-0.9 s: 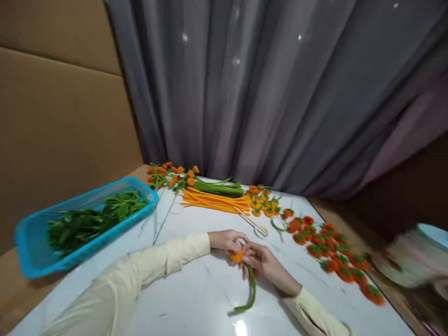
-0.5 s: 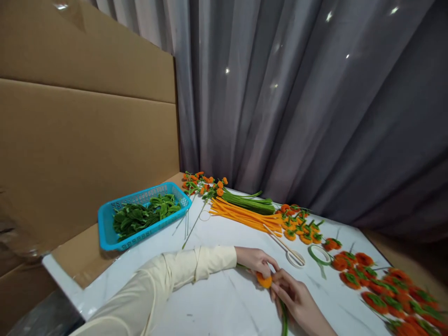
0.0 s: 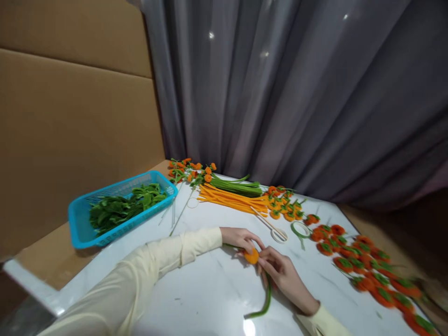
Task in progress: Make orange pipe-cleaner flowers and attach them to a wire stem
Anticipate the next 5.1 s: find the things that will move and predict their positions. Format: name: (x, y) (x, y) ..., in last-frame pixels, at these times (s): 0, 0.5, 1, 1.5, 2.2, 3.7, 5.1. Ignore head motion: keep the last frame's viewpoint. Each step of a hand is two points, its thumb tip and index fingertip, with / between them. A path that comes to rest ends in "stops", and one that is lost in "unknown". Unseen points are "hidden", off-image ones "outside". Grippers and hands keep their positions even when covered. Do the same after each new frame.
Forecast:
orange pipe-cleaner flower with green stem: (252, 256) (254, 254) (257, 257) (256, 260) (267, 254) (257, 251) (263, 250)
left hand: (254, 257)/(265, 254) (257, 254)/(266, 250) (260, 258)/(267, 254) (255, 265)/(266, 256) (258, 253)/(266, 251) (267, 245)/(259, 249) (265, 240)/(256, 248)
right hand: (257, 257)/(259, 265) (263, 258)/(261, 259) (264, 259)/(264, 263) (262, 261)/(265, 264) (275, 247)/(264, 244) (269, 255)/(266, 259) (273, 255)/(271, 260)

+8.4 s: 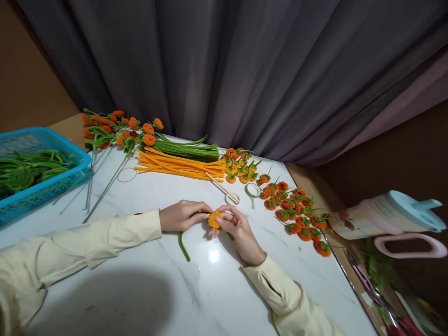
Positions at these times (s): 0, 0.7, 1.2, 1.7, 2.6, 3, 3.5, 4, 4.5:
orange pipe-cleaner flower with green stem: (215, 219) (214, 222) (214, 223) (212, 215) (212, 212) (212, 211) (212, 212) (216, 207) (213, 211)
right hand: (217, 218)/(220, 212) (216, 220)/(219, 212) (215, 221)/(218, 213) (213, 225)/(219, 213) (217, 221)/(219, 214) (219, 221)/(217, 212) (218, 219)/(221, 212) (227, 209)/(226, 211) (223, 213)/(221, 216)

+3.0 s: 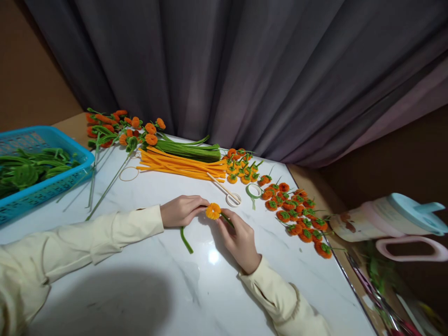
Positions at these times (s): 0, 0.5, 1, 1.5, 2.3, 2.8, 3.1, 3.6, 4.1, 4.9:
left hand: (205, 209)/(210, 207) (210, 212)/(208, 213) (208, 208)/(209, 213) (211, 209)/(212, 217) (214, 210)/(209, 217) (213, 211)/(212, 213) (212, 213)/(211, 215) (212, 213)/(212, 209) (216, 207)/(216, 205) (215, 216)/(219, 216)
right hand: (220, 221)/(218, 212) (219, 219)/(222, 212) (228, 209)/(227, 211) (224, 213)/(223, 215) (224, 214)/(222, 217) (222, 217)/(219, 220) (222, 222)/(215, 221) (220, 219)/(217, 225) (224, 218)/(219, 220) (226, 223)/(213, 217)

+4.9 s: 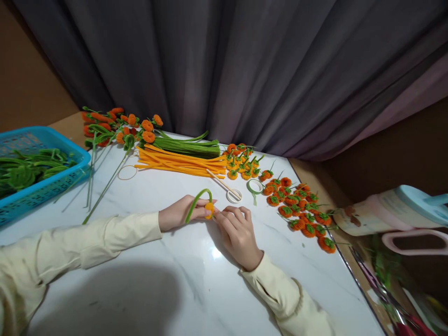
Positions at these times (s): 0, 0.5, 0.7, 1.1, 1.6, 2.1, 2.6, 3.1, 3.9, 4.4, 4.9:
orange pipe-cleaner flower with green stem: (209, 210) (210, 213) (211, 214) (211, 212) (210, 213) (209, 212) (210, 210) (211, 209) (210, 207) (198, 226) (200, 228)
left hand: (215, 213)/(219, 213) (217, 216)/(222, 213) (218, 221)/(223, 217) (219, 219)/(222, 214) (211, 220)/(217, 221) (213, 219)/(218, 215) (216, 208)/(216, 207) (217, 207)/(217, 211) (216, 206)/(216, 206) (206, 231)/(206, 230) (208, 224)/(207, 222)
right hand: (226, 220)/(212, 214) (225, 222)/(214, 218) (222, 220)/(215, 220) (222, 221)/(215, 221) (217, 222)/(213, 224) (216, 227)/(215, 233) (224, 219)/(221, 228) (212, 220)/(211, 220) (211, 213)/(213, 219) (215, 226)/(207, 217) (213, 227)/(213, 243)

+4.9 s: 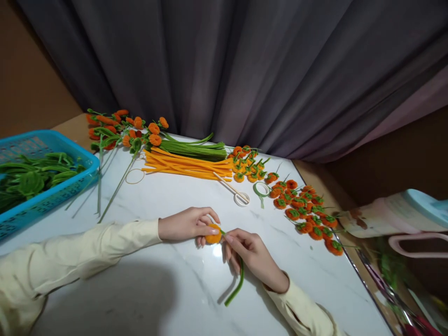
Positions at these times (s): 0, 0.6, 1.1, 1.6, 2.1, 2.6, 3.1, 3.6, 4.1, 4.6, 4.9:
orange pipe-cleaner flower with green stem: (213, 234) (221, 230) (222, 245) (224, 246) (222, 242) (221, 252) (220, 266) (223, 260) (223, 253) (216, 247) (215, 247)
left hand: (222, 230)/(218, 227) (220, 221)/(219, 224) (220, 233)/(219, 228) (209, 228)/(217, 226) (215, 242)/(207, 250) (213, 243)/(205, 254) (219, 251)/(201, 261) (220, 241)/(217, 244) (217, 245)/(218, 248) (226, 237)/(222, 244) (225, 241)/(222, 245)
right hand: (227, 234)/(226, 249) (231, 230)/(227, 241) (223, 241)/(220, 238) (222, 241)/(223, 239) (224, 240)/(220, 242) (234, 249)/(225, 251) (220, 267)/(215, 251) (223, 260)/(225, 254) (227, 251)/(224, 242) (226, 244)/(225, 257) (226, 246)/(224, 259)

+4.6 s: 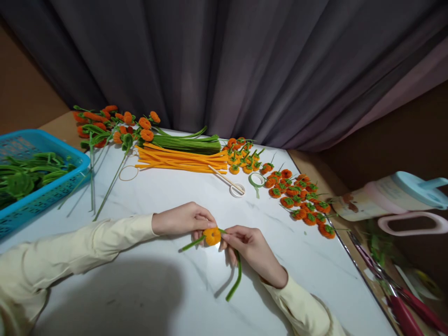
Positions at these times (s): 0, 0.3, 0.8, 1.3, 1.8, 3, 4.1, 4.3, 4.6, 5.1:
orange pipe-cleaner flower with green stem: (211, 236) (211, 236) (214, 231) (209, 212) (208, 213) (205, 215) (202, 216) (201, 210) (200, 212) (201, 216)
left hand: (221, 226)/(218, 233) (220, 230)/(218, 235) (222, 222)/(217, 227) (204, 209)/(199, 213) (195, 206)/(195, 211) (201, 211)/(191, 219) (200, 195)/(191, 214) (201, 205)/(186, 218) (196, 213)/(181, 219) (199, 216)/(192, 217)
right hand: (221, 232)/(221, 245) (222, 235)/(220, 248) (221, 230)/(217, 235) (212, 214)/(206, 207) (207, 212)/(207, 209) (203, 214)/(197, 213) (213, 209)/(209, 211) (213, 204)/(213, 208) stops

